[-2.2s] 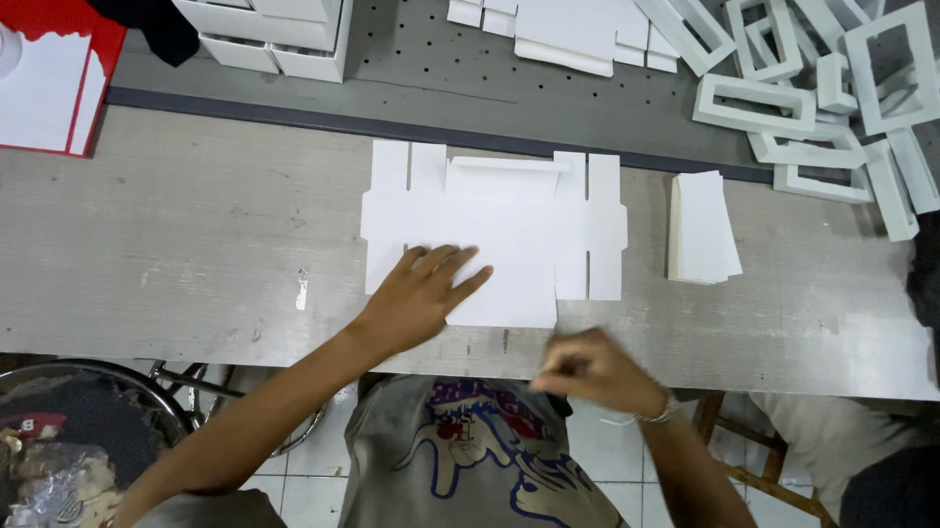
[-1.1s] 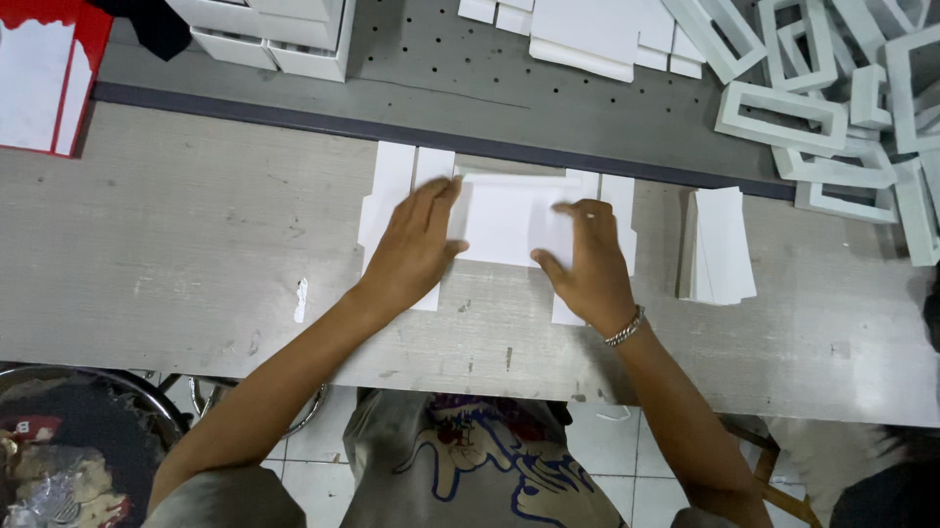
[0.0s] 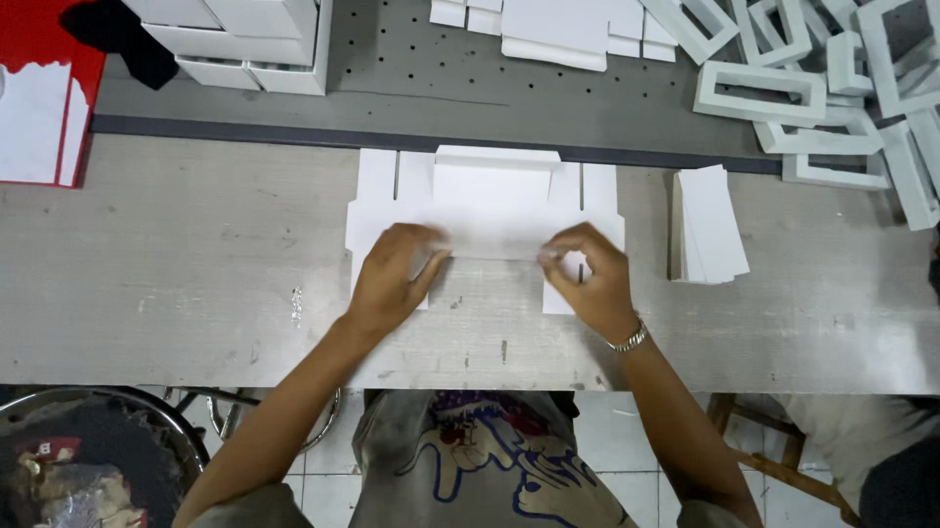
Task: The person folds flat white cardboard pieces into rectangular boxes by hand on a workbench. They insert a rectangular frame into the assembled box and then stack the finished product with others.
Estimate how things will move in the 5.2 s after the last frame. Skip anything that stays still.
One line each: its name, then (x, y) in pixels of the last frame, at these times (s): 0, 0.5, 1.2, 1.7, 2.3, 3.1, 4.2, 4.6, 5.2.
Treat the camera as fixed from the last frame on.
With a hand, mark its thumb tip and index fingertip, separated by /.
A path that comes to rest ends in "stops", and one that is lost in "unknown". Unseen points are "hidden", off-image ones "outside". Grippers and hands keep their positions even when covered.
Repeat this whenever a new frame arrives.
white die-cut cardboard box blank: (489, 229) (488, 233) (486, 230) (488, 231) (483, 227) (481, 228) (477, 277) (485, 214) (489, 241)
left hand: (446, 256)/(442, 236) (443, 307)/(459, 300) (475, 340)/(472, 273) (451, 326)/(473, 273) (458, 284)/(465, 266) (480, 298)/(478, 212) (451, 336)/(479, 316) (443, 287)/(456, 274) (460, 432)/(477, 310)
right hand: (541, 256)/(546, 248) (532, 315)/(516, 299) (503, 340)/(511, 277) (513, 355)/(511, 290) (510, 283)/(501, 257) (497, 291)/(505, 228) (565, 240)/(571, 244) (559, 243)/(628, 210) (509, 379)/(491, 314)

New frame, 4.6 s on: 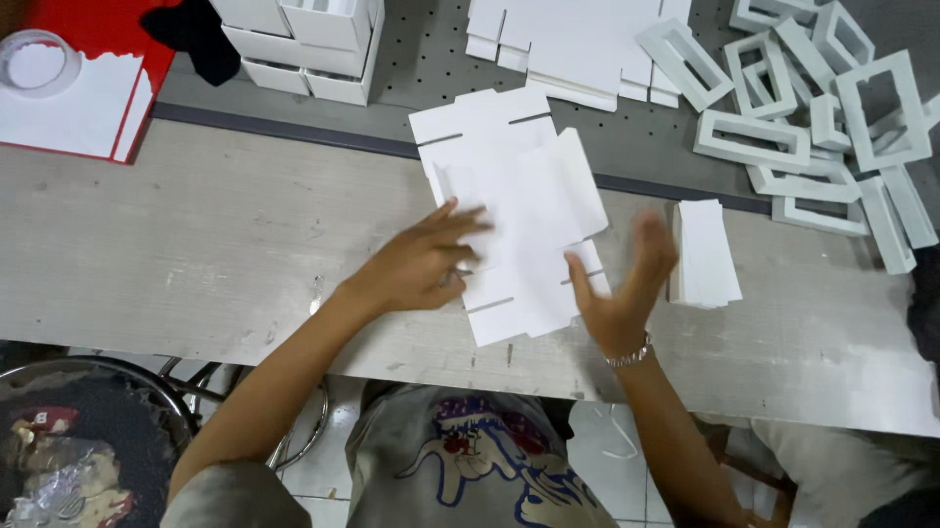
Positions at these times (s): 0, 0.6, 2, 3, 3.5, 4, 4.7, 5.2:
white die-cut cardboard box blank: (508, 216) (507, 244) (510, 233) (510, 231) (514, 220) (513, 217) (518, 223) (527, 242)
left hand: (463, 281)/(476, 270) (469, 416)/(491, 308) (477, 313)/(491, 302) (482, 312)/(491, 293) (488, 265)/(504, 242) (500, 288)/(508, 219) (503, 286)/(510, 236) (466, 287)/(470, 277)
right hand: (573, 248)/(639, 217) (514, 379)/(504, 313) (515, 310)/(513, 307) (515, 322)/(508, 293) (519, 268)/(526, 237) (507, 280)/(527, 224) (520, 307)/(503, 238) (491, 306)/(483, 273)

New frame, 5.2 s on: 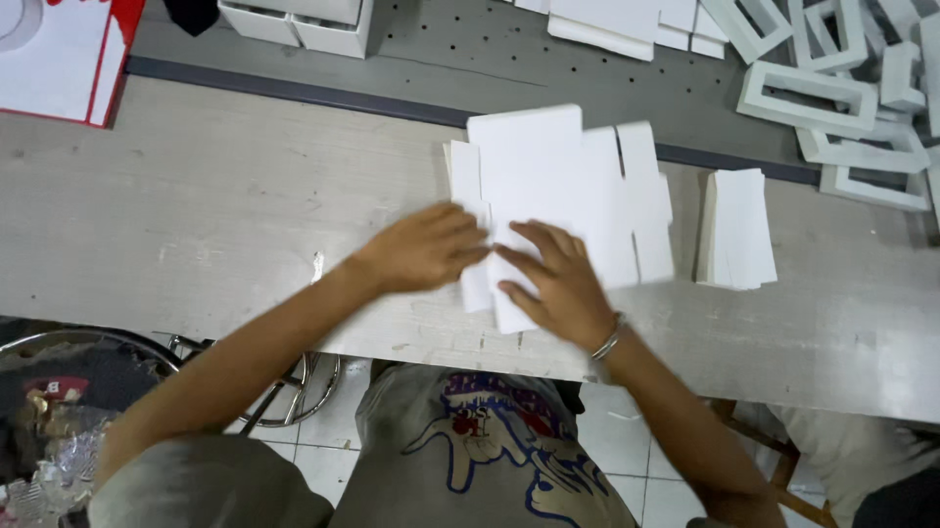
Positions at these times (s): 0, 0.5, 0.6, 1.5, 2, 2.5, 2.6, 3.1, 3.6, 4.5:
white die-cut cardboard box blank: (543, 217) (517, 221) (517, 222) (518, 220) (490, 278) (464, 174) (458, 199) (464, 224) (467, 230) (465, 241)
left hand: (476, 266)/(480, 254) (422, 257)/(438, 255) (422, 258)/(429, 254) (436, 240)/(416, 183) (407, 245)/(418, 244) (524, 228)/(539, 194) (527, 254)/(539, 209) (522, 336)/(537, 262) (522, 302)/(530, 273) (535, 258)/(531, 206)
right hand: (502, 286)/(494, 250) (458, 288)/(443, 252) (463, 267)/(442, 249) (444, 252)/(430, 205) (447, 199)/(428, 171) (564, 164)/(561, 163) (547, 216)/(565, 176) (563, 303)/(547, 261) (568, 285)/(547, 274) (547, 255)/(565, 207)

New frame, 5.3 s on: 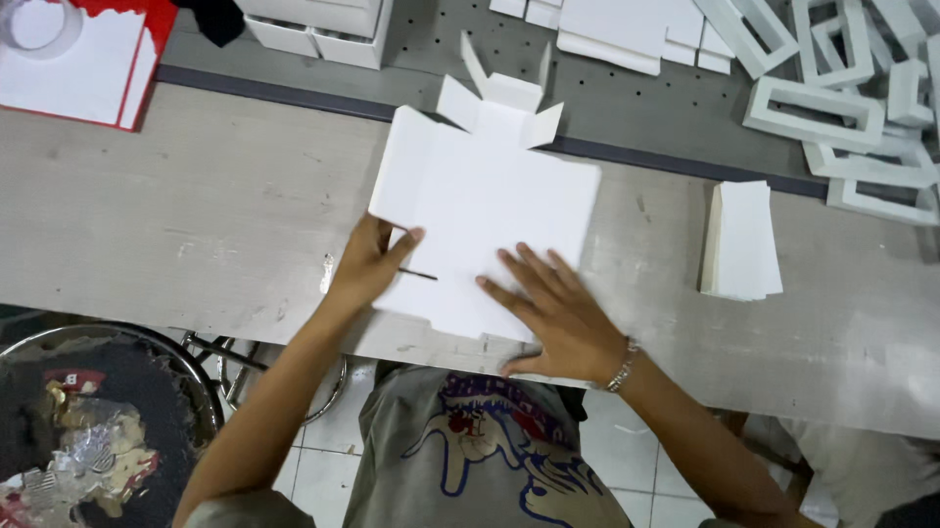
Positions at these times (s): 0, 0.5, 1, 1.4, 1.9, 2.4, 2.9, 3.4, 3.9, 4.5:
white die-cut cardboard box blank: (485, 214) (491, 243) (498, 249) (495, 227) (489, 229) (502, 240) (511, 197) (517, 192) (517, 196) (519, 203)
left hand: (419, 239)/(405, 198) (478, 423)/(500, 331) (431, 353)/(462, 312) (450, 275)/(456, 239) (485, 348)/(484, 263) (466, 272)/(471, 216) (469, 305)/(482, 296) (482, 282)/(493, 263) (494, 326)/(498, 265) (491, 262)/(497, 247)
right hand: (500, 381)/(476, 281) (503, 411)/(500, 321) (546, 335)/(519, 287) (530, 260)/(550, 213) (510, 319)/(499, 268) (527, 263)/(535, 239) (534, 325)/(519, 298) (526, 273)/(525, 267) (512, 322)/(501, 278) (525, 270)/(520, 249)

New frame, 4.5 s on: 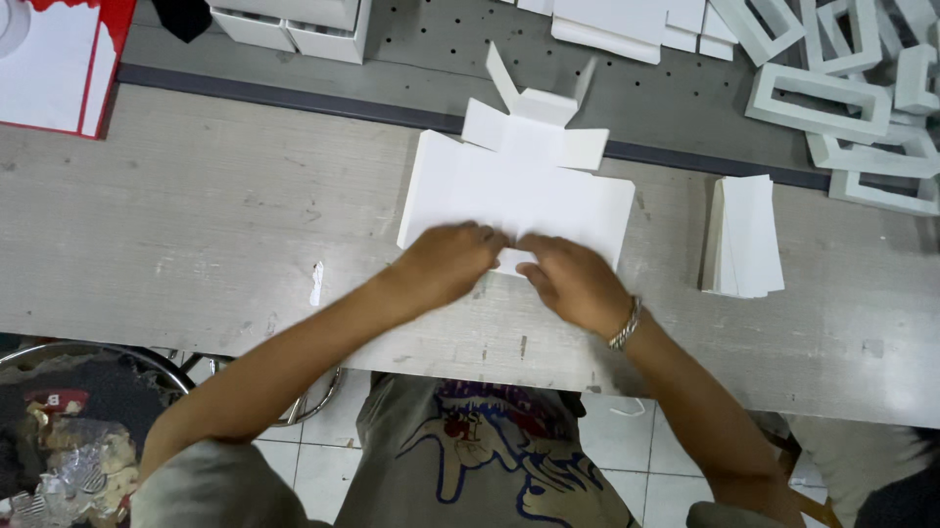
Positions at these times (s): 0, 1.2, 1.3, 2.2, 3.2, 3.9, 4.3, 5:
white die-cut cardboard box blank: (517, 202) (515, 244) (500, 241) (491, 241) (516, 277) (523, 274) (528, 277) (525, 270)
left hand: (489, 266)/(495, 249) (472, 350)/(482, 290) (461, 324)/(454, 290) (431, 371)/(432, 286) (423, 337)/(438, 319) (427, 317)/(433, 306) (432, 289)/(429, 250) (431, 277)/(436, 237)
right hand: (525, 273)/(519, 249) (626, 217)/(661, 159) (611, 224)/(623, 193) (514, 304)/(538, 252) (463, 341)/(450, 311) (471, 306)/(455, 298) (451, 291)/(470, 296) (438, 293)/(440, 283)

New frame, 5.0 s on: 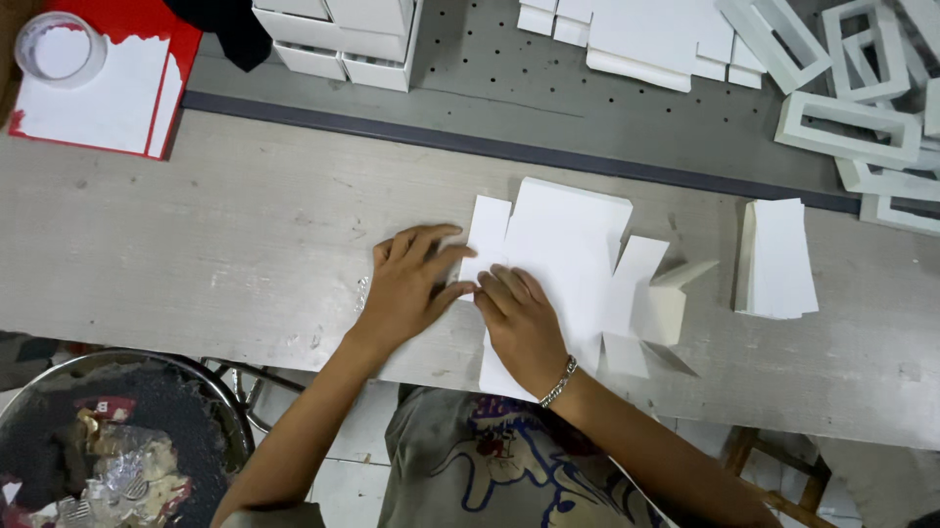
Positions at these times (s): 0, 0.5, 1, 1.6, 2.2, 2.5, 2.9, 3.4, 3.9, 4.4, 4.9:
white die-cut cardboard box blank: (560, 286) (570, 282) (553, 270) (561, 283) (562, 283) (564, 278) (563, 279) (572, 276) (576, 280) (578, 276) (579, 273)
left hand: (469, 291)/(474, 253) (493, 306)/(484, 248) (445, 251)/(456, 240) (474, 263)/(473, 237) (472, 254)/(466, 242) (473, 255)/(464, 244) (472, 254)/(471, 244) (487, 239)/(480, 231) (492, 242)/(496, 223) (478, 246)/(493, 240) (481, 270)/(501, 236)
right hand: (474, 307)/(477, 297) (488, 249)/(500, 187) (478, 244)/(465, 179) (488, 252)/(479, 202) (499, 252)/(477, 215) (499, 248)/(493, 213) (496, 235)/(492, 217) (506, 236)/(505, 215) (527, 230)/(514, 195) (512, 269)/(498, 249) (511, 292)/(499, 248)

